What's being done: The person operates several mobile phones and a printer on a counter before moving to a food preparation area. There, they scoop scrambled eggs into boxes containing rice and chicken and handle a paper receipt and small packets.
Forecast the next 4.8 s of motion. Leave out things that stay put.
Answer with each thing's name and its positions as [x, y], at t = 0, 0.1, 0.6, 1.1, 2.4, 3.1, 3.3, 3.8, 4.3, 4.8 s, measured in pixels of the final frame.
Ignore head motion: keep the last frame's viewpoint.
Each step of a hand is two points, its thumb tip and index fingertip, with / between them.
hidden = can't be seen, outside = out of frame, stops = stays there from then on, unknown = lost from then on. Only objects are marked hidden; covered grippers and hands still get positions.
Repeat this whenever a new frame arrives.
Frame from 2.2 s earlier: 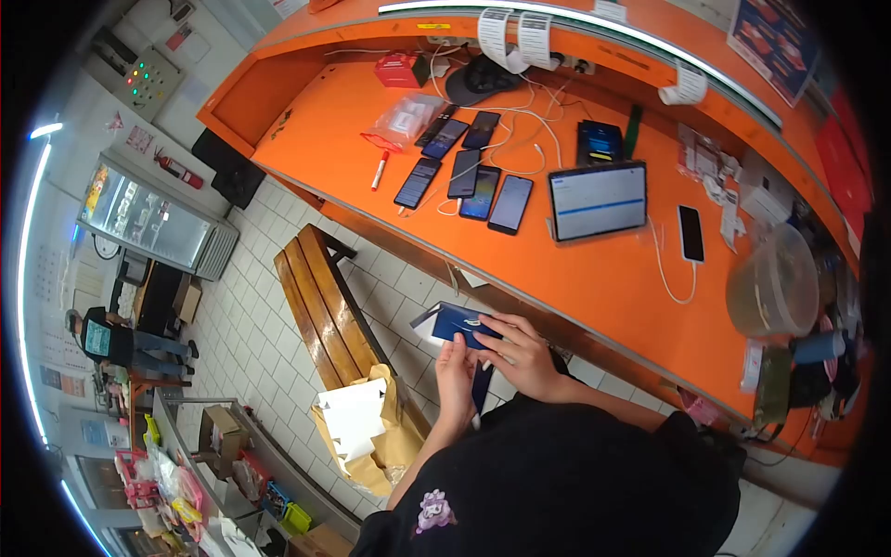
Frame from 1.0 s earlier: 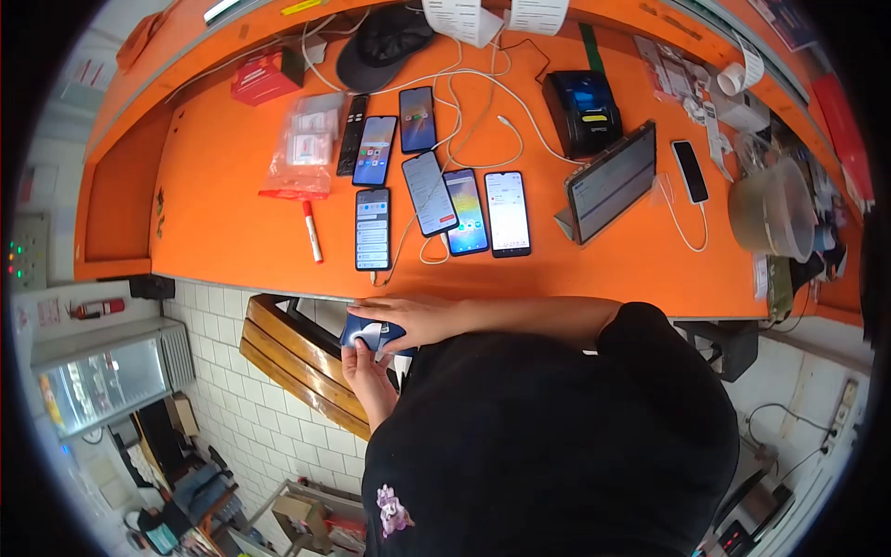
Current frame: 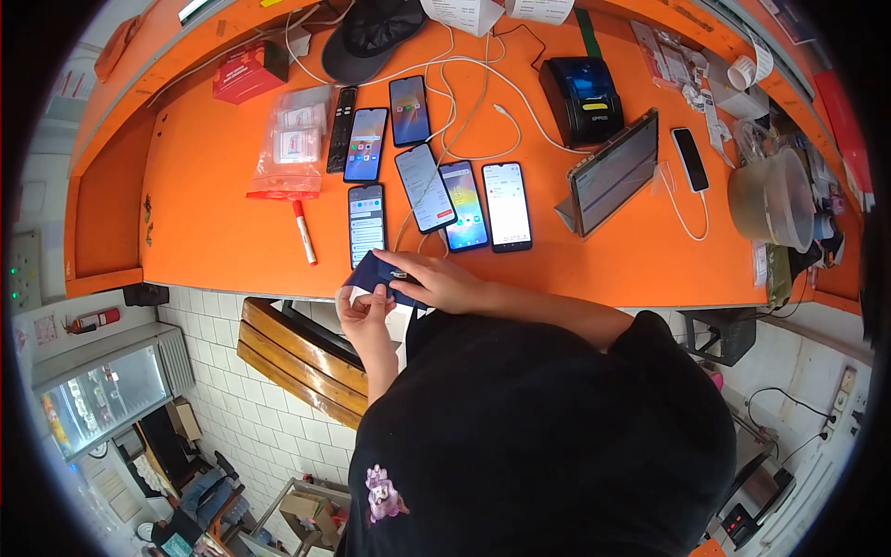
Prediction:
left hand: [380, 285]/[371, 282] [375, 285]/[374, 289] [392, 279]/[385, 297] [383, 277]/[389, 285] [383, 275]/[386, 280] [370, 281]/[376, 275] stops
right hand: [399, 287]/[380, 252] [400, 289]/[382, 252] [491, 211]/[496, 185] [517, 206]/[521, 184] [514, 203]/[508, 186] [534, 210]/[529, 201] [530, 212]/[524, 205] [527, 217]/[524, 209] [527, 220]/[522, 212] [530, 210]/[528, 193]

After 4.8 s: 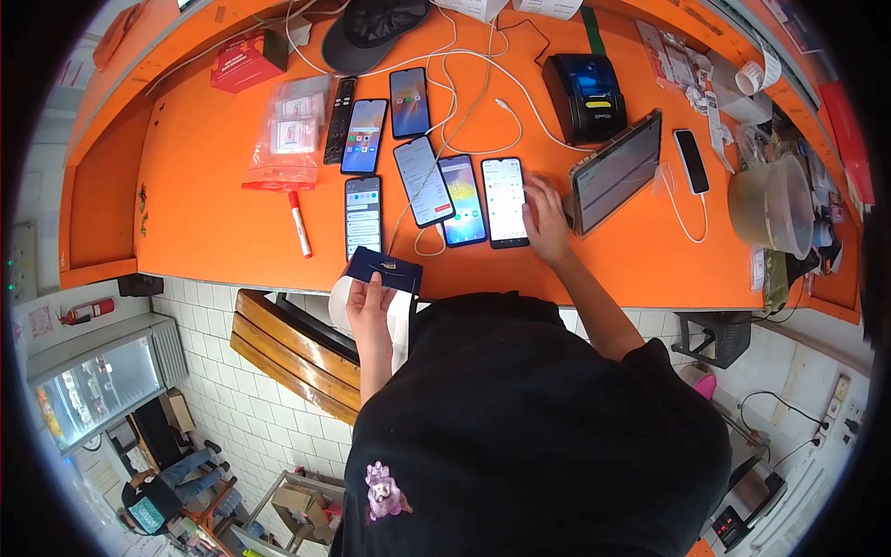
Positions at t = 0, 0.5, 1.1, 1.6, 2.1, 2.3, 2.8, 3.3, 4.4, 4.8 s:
blue and orange cardboard meal box: [381, 284] [375, 289] [253, 252] [274, 240] [287, 307] [287, 307] [279, 232] [277, 226] [273, 243] [270, 245]
tablet in a stand case: [615, 173] [634, 173] [636, 174] [644, 170] [662, 178] [674, 170] stops
left hand: [374, 276]/[375, 268] [368, 281]/[371, 277] [298, 284]/[287, 265] [312, 246]/[277, 216] outside outside [355, 204]/[292, 182] [329, 259]/[324, 238] [320, 291]/[316, 275] [371, 248]/[341, 226]
right hand: [529, 206]/[528, 189] [585, 202]/[589, 187] [519, 203]/[522, 183] [595, 186]/[612, 173] [629, 198]/[638, 184] [630, 198]/[638, 184] [631, 200]/[639, 187] [632, 200]/[639, 188] [595, 124]/[608, 101] [598, 116]/[608, 89]

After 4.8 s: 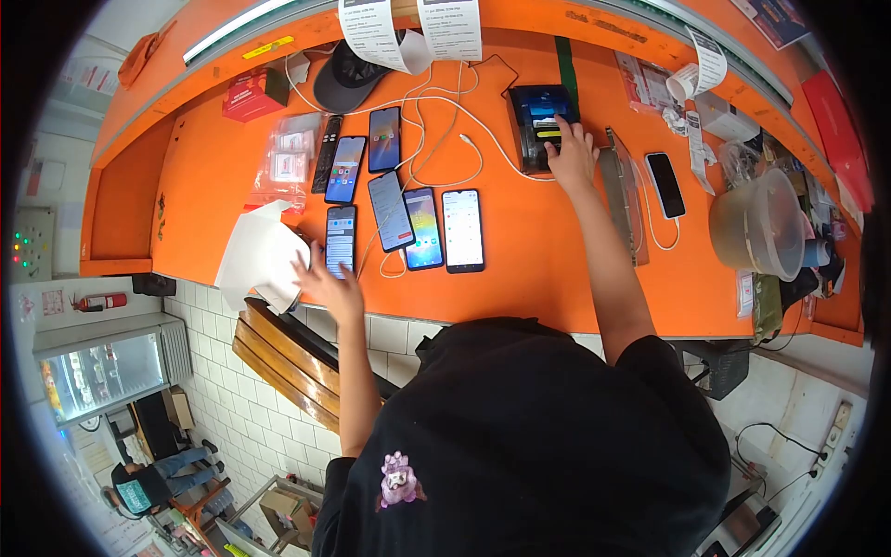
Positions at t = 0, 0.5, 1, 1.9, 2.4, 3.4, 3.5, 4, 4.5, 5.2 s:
printed paper receipt: hidden hidden [543, 124] [543, 122] [550, 115] [569, 110] [570, 110] [575, 112] [582, 120] [588, 194]
left hand: [337, 267]/[310, 247] [494, 203]/[503, 168] [359, 225]/[324, 206] [305, 235]/[303, 241] [303, 225]/[274, 222] [530, 183]/[538, 141] [532, 184]/[539, 141] [528, 183]/[539, 141] stops
right hand: [551, 145]/[560, 117] [554, 146]/[565, 121] [553, 143]/[560, 109] [552, 129]/[559, 119] [564, 111]/[562, 104] [581, 100]/[581, 100] [583, 99]/[583, 99] [594, 102]/[592, 99] [609, 123]/[605, 116] [595, 242]/[595, 233]

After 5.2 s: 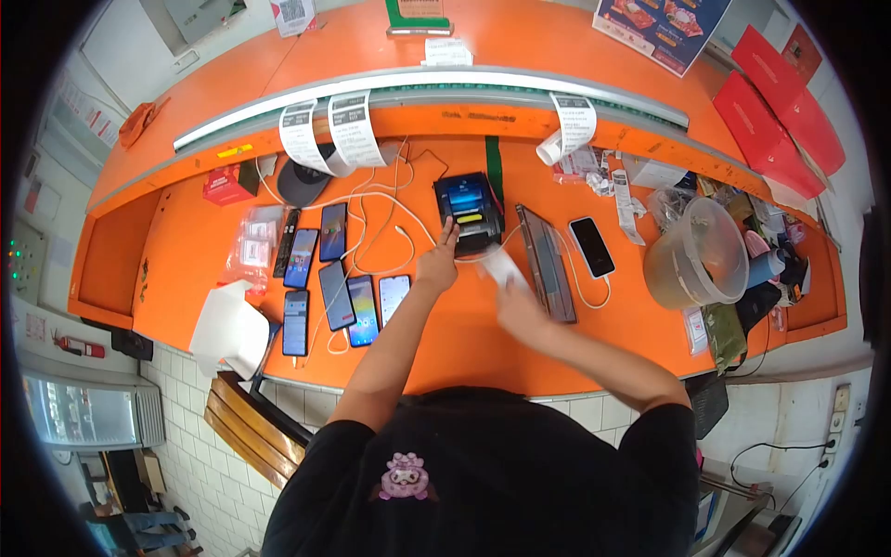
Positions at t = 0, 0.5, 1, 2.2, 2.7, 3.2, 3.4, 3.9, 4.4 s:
blue and orange cardboard meal box: [232, 331] [232, 331] [225, 325] outside outside outside outside outside hidden
printed paper receipt: [501, 267] [445, 364] [581, 49] hidden outside outside outside outside hidden
black smartphone with lit screen: hidden outside outside [467, 338] hidden hidden hidden hidden hidden
left hand: [445, 267]/[454, 228] [280, 319]/[245, 313] [265, 337]/[260, 331] [405, 533]/[398, 534] outside outside outside outside unknown
right hand: [511, 310]/[512, 302] [449, 373]/[448, 369] outside/[568, 15] [471, 370]/[495, 378] outside outside outside outside unknown

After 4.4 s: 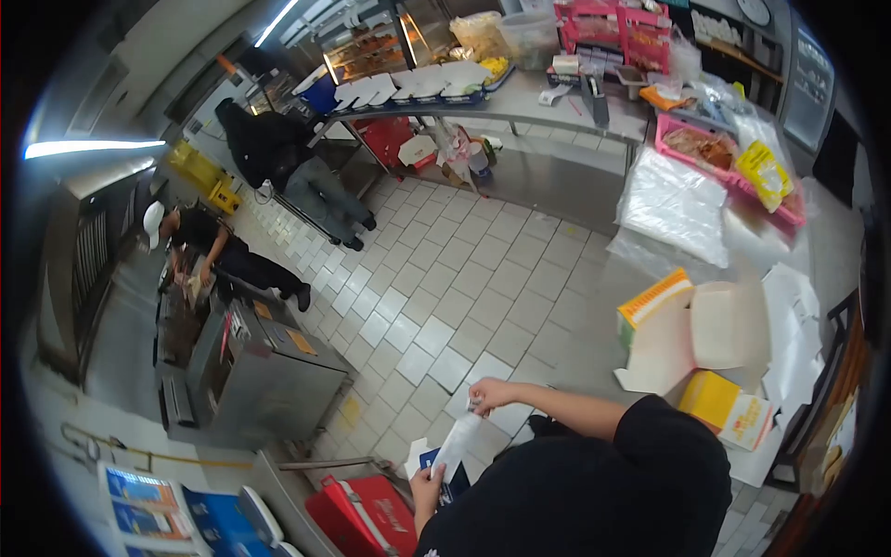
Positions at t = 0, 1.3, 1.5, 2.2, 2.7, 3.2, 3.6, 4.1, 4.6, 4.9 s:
blue and orange cardboard meal box: [434, 469] [420, 162] [434, 136] [439, 95] [479, 65] [478, 54] [472, 55] [468, 71] [451, 62] [441, 69]
printed paper receipt: [455, 443] [494, 113] [505, 106] stops
left hand: [443, 469]/[440, 473] [421, 174]/[421, 173] [435, 153]/[435, 151] [454, 124]/[458, 120] [471, 81]/[471, 87] [486, 77]/[483, 82] [466, 76]/[469, 83] [440, 102]/[440, 113] [446, 92]/[428, 96] [438, 97]/[420, 104]
right hand: [474, 417]/[475, 410] [514, 94]/[514, 97] [522, 86]/[526, 83] [519, 95]/[520, 96] [484, 76]/[481, 76] [485, 64]/[482, 64] [485, 63]/[481, 62] [491, 65]/[483, 68] [454, 77]/[447, 76] [446, 85]/[437, 84]

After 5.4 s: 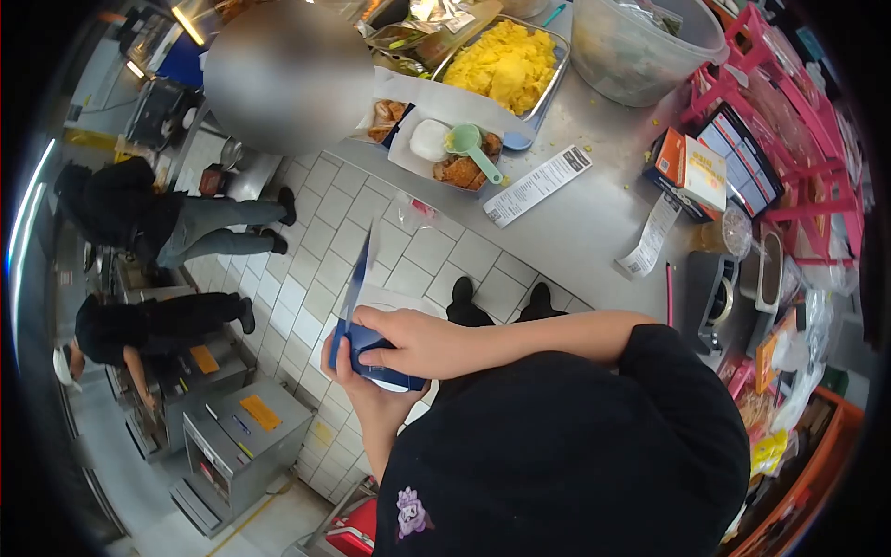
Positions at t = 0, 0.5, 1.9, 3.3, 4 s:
blue and orange cardboard meal box: [379, 334] [328, 260] [700, 545] hidden hidden
left hand: [418, 367]/[339, 346] [358, 309]/[323, 251] outside [392, 154]/[382, 130] [395, 133]/[391, 123]
right hand: [364, 364]/[360, 340] [315, 298]/[336, 241] [666, 545]/[687, 549] [483, 161]/[500, 173] [524, 174]/[543, 153]

